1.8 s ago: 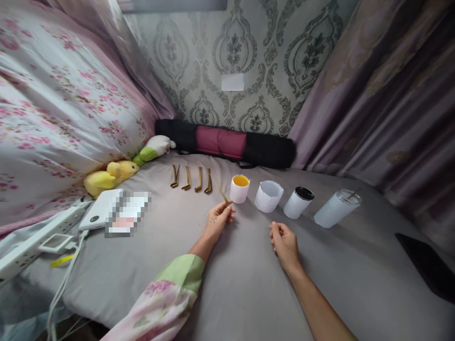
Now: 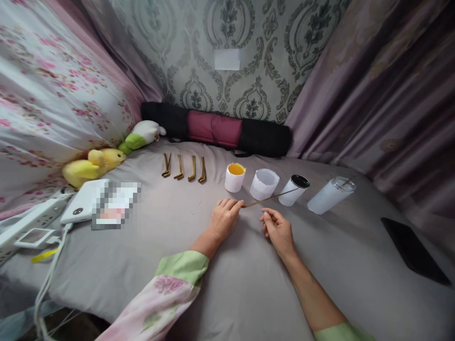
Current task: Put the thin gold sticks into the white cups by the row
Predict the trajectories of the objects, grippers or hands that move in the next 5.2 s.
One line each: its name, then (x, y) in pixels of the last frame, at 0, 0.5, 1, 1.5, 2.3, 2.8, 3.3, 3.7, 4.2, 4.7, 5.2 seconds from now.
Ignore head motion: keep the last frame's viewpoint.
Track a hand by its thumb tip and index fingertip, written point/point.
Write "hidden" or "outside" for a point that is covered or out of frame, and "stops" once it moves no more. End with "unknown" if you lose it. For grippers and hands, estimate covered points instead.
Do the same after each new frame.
thin gold stick with flat tip: (269, 198) (274, 206) (277, 213) (277, 214) (282, 211) (282, 211) (281, 211) stops
left hand: (239, 210)/(244, 202) (243, 213)/(247, 205) (244, 214)/(248, 207) (244, 212)/(250, 209) (250, 220)/(254, 213) (254, 216)/(256, 215) (253, 215)/(255, 214) stops
right hand: (265, 213)/(262, 211) (260, 214)/(260, 208) (264, 212)/(260, 209) (265, 211)/(262, 211) (274, 210)/(269, 210) (274, 210)/(268, 211) (273, 211)/(268, 211) (277, 210)/(271, 210) (286, 208)/(279, 208) (298, 207)/(289, 207) (309, 206)/(299, 206)

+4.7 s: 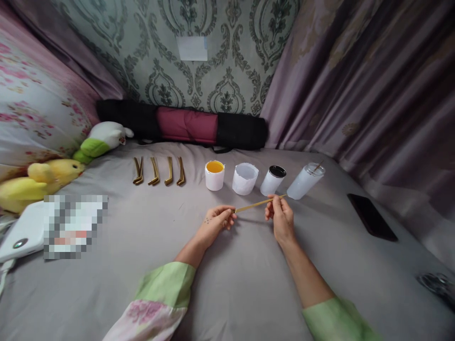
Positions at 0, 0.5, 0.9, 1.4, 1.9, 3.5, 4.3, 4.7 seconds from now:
thin gold stick with flat tip: (259, 203) (259, 203) (259, 203) (266, 203) (336, 178) (335, 164) (326, 164) (325, 165)
left hand: (233, 210)/(235, 210) (234, 210)/(235, 209) (233, 209)/(235, 209) (231, 207)/(234, 207) (224, 205)/(228, 202) stops
right hand: (276, 197)/(269, 197) (286, 195)/(278, 195) (286, 195)/(280, 196) (297, 194)/(291, 196) (384, 168)/(377, 170) (362, 146)/(353, 148) (339, 154)/(331, 156) (336, 157)/(328, 158)

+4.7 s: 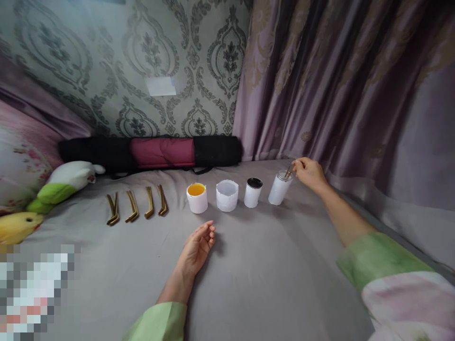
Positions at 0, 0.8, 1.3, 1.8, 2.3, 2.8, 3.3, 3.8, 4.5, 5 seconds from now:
left hand: (209, 227)/(212, 222) (209, 228)/(212, 222) (209, 227)/(212, 222) (209, 226)/(212, 222) (208, 225)/(211, 222) (209, 224)/(211, 222) (208, 224)/(210, 222) (209, 224)/(210, 223) (199, 221)/(200, 220) (173, 212)/(173, 213)
right hand: (297, 162)/(291, 164) (293, 166)/(288, 169) (291, 167)/(288, 169) (298, 164)/(293, 168) (306, 171)/(304, 176) unknown

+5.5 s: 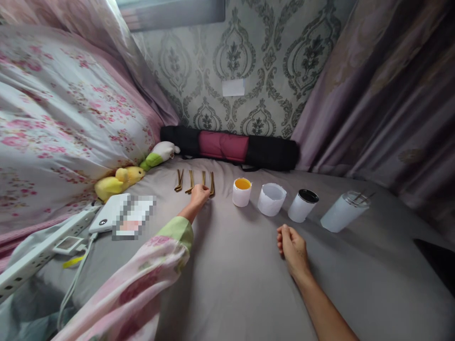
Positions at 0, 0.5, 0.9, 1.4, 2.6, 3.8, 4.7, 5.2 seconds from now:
thin gold stick with flat tip: hidden (213, 182) (213, 182) (213, 182) (213, 182) (214, 181) (220, 189) (223, 194)
left hand: (209, 192)/(210, 192) (210, 190)/(210, 189) (211, 191)/(212, 189) (210, 191)/(212, 188) (211, 191)/(212, 191) (217, 187)/(215, 188) (224, 196)/(225, 197) (230, 203)/(232, 204)

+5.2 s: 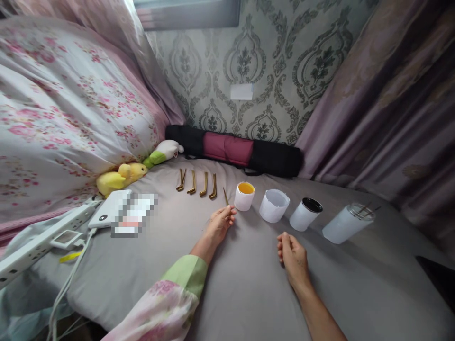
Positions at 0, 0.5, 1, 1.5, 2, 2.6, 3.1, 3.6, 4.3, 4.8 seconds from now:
thin gold stick with flat tip: (226, 197) (230, 204) (229, 201) (230, 196) (238, 196) (256, 199) (269, 208) (277, 217) (287, 227) (288, 233)
left hand: (232, 207)/(234, 207) (242, 218)/(242, 215) (243, 217)/(244, 215) (242, 219)/(244, 215) (244, 223)/(248, 217) (248, 228)/(255, 222) (249, 232)/(257, 226) (252, 235)/(261, 229) (256, 240)/(263, 234) (257, 240)/(263, 236)
right hand: (283, 233)/(278, 240) (283, 233)/(278, 240) (283, 233)/(278, 240) (282, 233)/(277, 240) (283, 233)/(278, 240) (284, 233)/(278, 240) (283, 233)/(277, 237) (280, 234)/(274, 234) stops

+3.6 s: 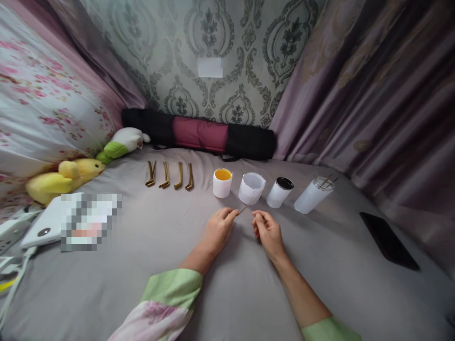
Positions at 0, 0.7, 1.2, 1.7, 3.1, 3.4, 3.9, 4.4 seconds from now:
thin gold stick with flat tip: (255, 199) (264, 206) (264, 212) stops
left hand: (231, 219)/(240, 212) (236, 223)/(242, 216) (237, 223)/(242, 218) (233, 218)/(239, 213) (240, 217)/(244, 220) stops
right hand: (257, 214)/(253, 215) (254, 216)/(252, 211) (258, 213)/(253, 213) (260, 213)/(255, 212) (262, 214)/(256, 213) (261, 214)/(255, 213) (265, 213)/(259, 212) (276, 210)/(270, 209)

